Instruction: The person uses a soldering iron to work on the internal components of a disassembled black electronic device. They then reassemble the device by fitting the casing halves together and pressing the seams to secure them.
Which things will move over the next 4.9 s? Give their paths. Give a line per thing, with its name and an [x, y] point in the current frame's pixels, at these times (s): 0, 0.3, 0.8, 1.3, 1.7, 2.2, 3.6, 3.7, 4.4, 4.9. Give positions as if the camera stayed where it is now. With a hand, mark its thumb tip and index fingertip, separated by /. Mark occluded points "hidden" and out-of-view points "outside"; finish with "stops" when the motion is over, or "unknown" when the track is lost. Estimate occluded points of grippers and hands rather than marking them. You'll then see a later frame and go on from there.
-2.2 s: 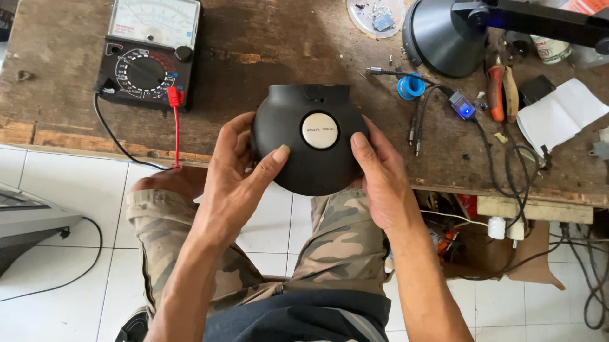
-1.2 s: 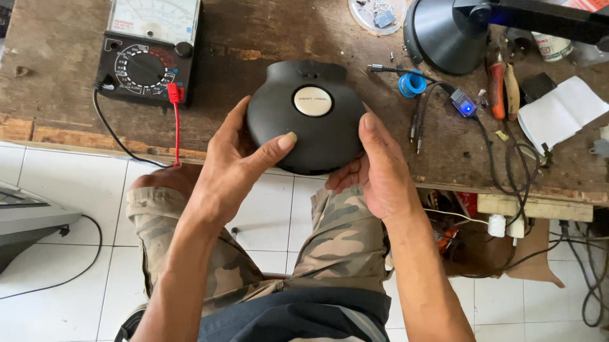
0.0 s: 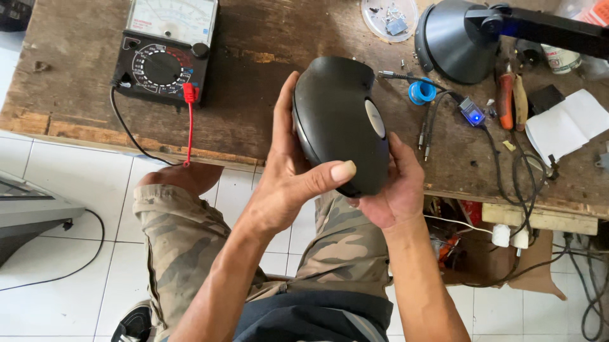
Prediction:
round black speaker: [341, 126] [341, 142] [333, 140] [341, 140] [342, 139] [322, 112] [320, 86] [318, 89] [315, 89] [313, 86]
left hand: [347, 167]/[296, 75] [288, 135]/[311, 76] [299, 140]/[305, 84] [327, 159]/[311, 86] [325, 145]/[318, 85] [273, 80]/[297, 56] [304, 87]/[281, 42] [303, 98]/[283, 40] [312, 75]/[287, 36] [300, 39]/[285, 51]
right hand: [392, 136]/[361, 146] [391, 137]/[360, 120] [344, 119]/[346, 91] [333, 96]/[361, 55] [331, 94]/[368, 54] [296, 56]/[342, 35] [370, 97]/[368, 65] [369, 102]/[369, 73] [362, 89]/[359, 67] [356, 59]/[343, 79]

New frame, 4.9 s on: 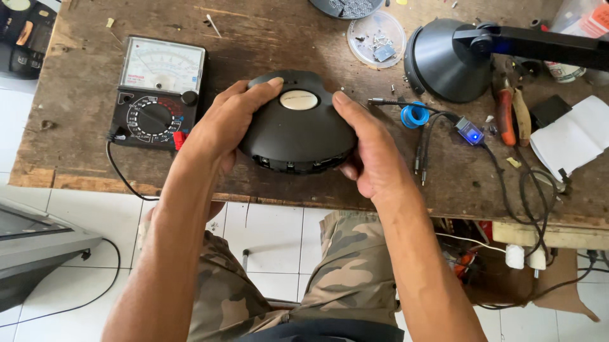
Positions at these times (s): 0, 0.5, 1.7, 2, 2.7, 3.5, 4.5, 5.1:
round black speaker: [298, 123] [300, 121] [285, 131] [286, 130] [290, 135] [288, 123] [285, 118] [285, 114]
curved black button strip: [410, 74] [410, 74] [410, 74] [410, 74] [398, 118] [386, 130] [316, 179] [315, 174]
left hand: [280, 82]/[270, 91] [287, 78]/[270, 84] [283, 130]/[228, 105] [278, 127]/[228, 103] [272, 126]/[245, 100] [299, 179]/[267, 105] [292, 171]/[260, 100] [287, 164]/[256, 94]
right hand: [337, 96]/[328, 114] [337, 94]/[332, 113] [334, 130]/[339, 136] [399, 96]/[401, 90] [395, 158]/[412, 129] [385, 157]/[385, 152] [317, 182]/[314, 177] [333, 167]/[330, 171]

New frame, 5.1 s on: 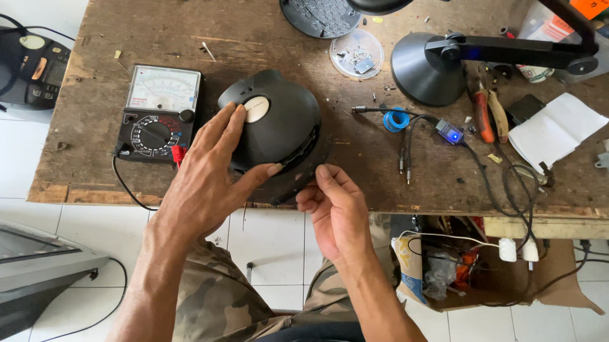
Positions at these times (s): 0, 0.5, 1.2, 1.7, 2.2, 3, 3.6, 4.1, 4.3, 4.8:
round black speaker: [270, 123] [271, 124] [274, 127] [270, 123] [273, 117] [273, 102] [273, 105] [280, 110] [278, 117] [289, 135]
curved black button strip: [304, 179] [310, 164] [301, 171] [313, 176] [310, 158] [314, 133] [337, 142] [333, 147] [334, 159] [343, 167]
left hand: [275, 168]/[244, 107] [275, 168]/[245, 107] [256, 193]/[253, 109] [248, 182]/[248, 106] [265, 167]/[252, 99] [275, 145]/[253, 88] [274, 149]/[255, 92] [272, 157]/[236, 99] [248, 146]/[231, 107] [283, 180]/[264, 156]
right hand: [320, 171]/[318, 174] [318, 166]/[317, 168] [315, 167]/[320, 172] [325, 174]/[326, 166] [331, 159]/[330, 150] [335, 134]/[334, 129] [357, 143]/[356, 132] [329, 106]/[332, 131] [331, 113]/[328, 137] [313, 84]/[359, 126]

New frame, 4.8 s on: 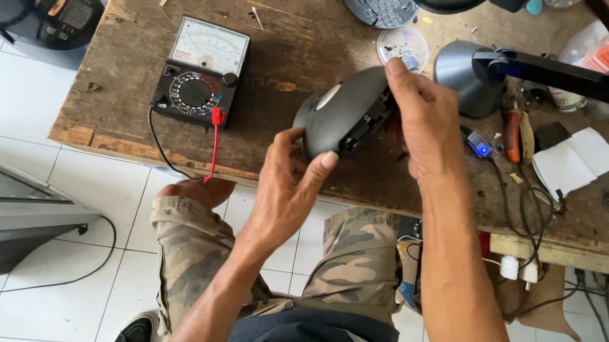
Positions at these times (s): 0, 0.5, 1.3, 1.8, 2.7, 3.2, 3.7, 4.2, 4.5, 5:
round black speaker: [344, 114] [305, 119] [293, 131] [303, 127] [324, 113] [339, 111] [345, 109] [354, 96] [356, 91] [359, 86]
curved black button strip: [403, 155] [383, 171] [358, 189] [359, 193] [380, 158] [388, 159] [397, 153] [377, 142] [383, 129] [378, 108]
left hand: [330, 159]/[306, 133] [351, 162]/[252, 88] [319, 185]/[230, 116] [326, 179]/[258, 129] [343, 159]/[267, 95] [355, 154]/[283, 96] [364, 153]/[296, 100] [347, 130]/[334, 95] [354, 140]/[338, 96] [343, 129]/[336, 84]
right hand: [389, 64]/[422, 117] [273, 118]/[299, 77] [348, 129]/[337, 126] [348, 134]/[345, 112] [377, 111]/[364, 134] [400, 107]/[379, 127] [395, 173]/[406, 148] [376, 148]/[381, 133] [386, 133]/[388, 119] [391, 104]/[385, 97]

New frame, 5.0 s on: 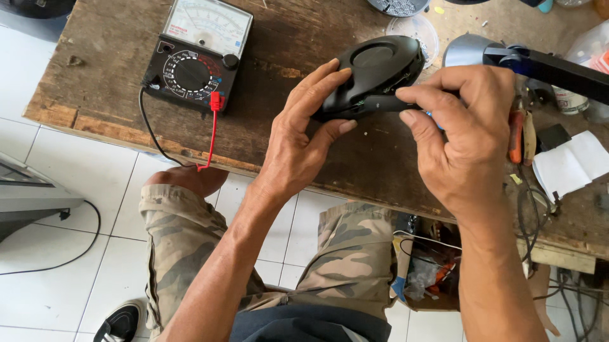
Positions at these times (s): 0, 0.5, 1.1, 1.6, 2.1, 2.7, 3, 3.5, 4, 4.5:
round black speaker: [371, 78] [368, 78] [368, 78] [371, 76] [379, 78] [384, 80] [374, 86] [380, 96] [380, 101] [380, 106]
curved black button strip: [392, 103] [378, 103] [373, 102] [386, 91] [392, 92] [389, 85] [376, 84] [368, 83] [374, 78] [378, 76]
left hand: [351, 123]/[347, 74] [350, 124]/[345, 74] [353, 121]/[345, 71] [356, 112]/[350, 68] [361, 104]/[356, 73] [347, 79]/[350, 53] [333, 62]/[340, 41] [352, 71]/[374, 43] [349, 97]/[360, 68] [365, 137]/[356, 77]
right hand: [406, 99]/[401, 91] [392, 99]/[382, 88] [391, 93]/[378, 88] [383, 82]/[368, 88] [402, 109]/[433, 34] [410, 102]/[426, 61] [398, 116]/[416, 79] [348, 141]/[395, 100] [426, 79]/[429, 41] [417, 71]/[404, 47]

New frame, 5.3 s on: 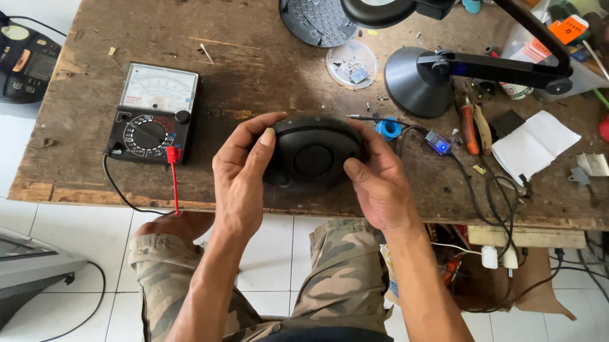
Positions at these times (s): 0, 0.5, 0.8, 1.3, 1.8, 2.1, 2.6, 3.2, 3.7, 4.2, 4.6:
round black speaker: [312, 154] [305, 160] [295, 169] [291, 174] [308, 160] [312, 145] [312, 145] [311, 146] [277, 137] [277, 137] [297, 149]
curved black button strip: [314, 122] [304, 142] [292, 160] [287, 168] [311, 140] [317, 112] [315, 107] [359, 80] [324, 89] [309, 134] [293, 111]
left hand: [269, 133]/[279, 115] [253, 148]/[266, 132] [241, 161]/[258, 135] [235, 170]/[255, 139] [257, 150]/[272, 126] [273, 123]/[279, 107] [273, 119]/[275, 113] [286, 107]/[258, 74] [340, 159]/[344, 124] [284, 140]/[302, 113] [253, 155]/[256, 134]
right hand: [344, 162]/[350, 123] [334, 177]/[343, 132] [326, 194]/[338, 146] [321, 200]/[333, 154] [341, 176]/[350, 132] [352, 152]/[358, 113] [350, 141]/[351, 110] [376, 111]/[385, 95] [349, 147]/[352, 141] [324, 145]/[312, 114] [315, 111]/[296, 89]

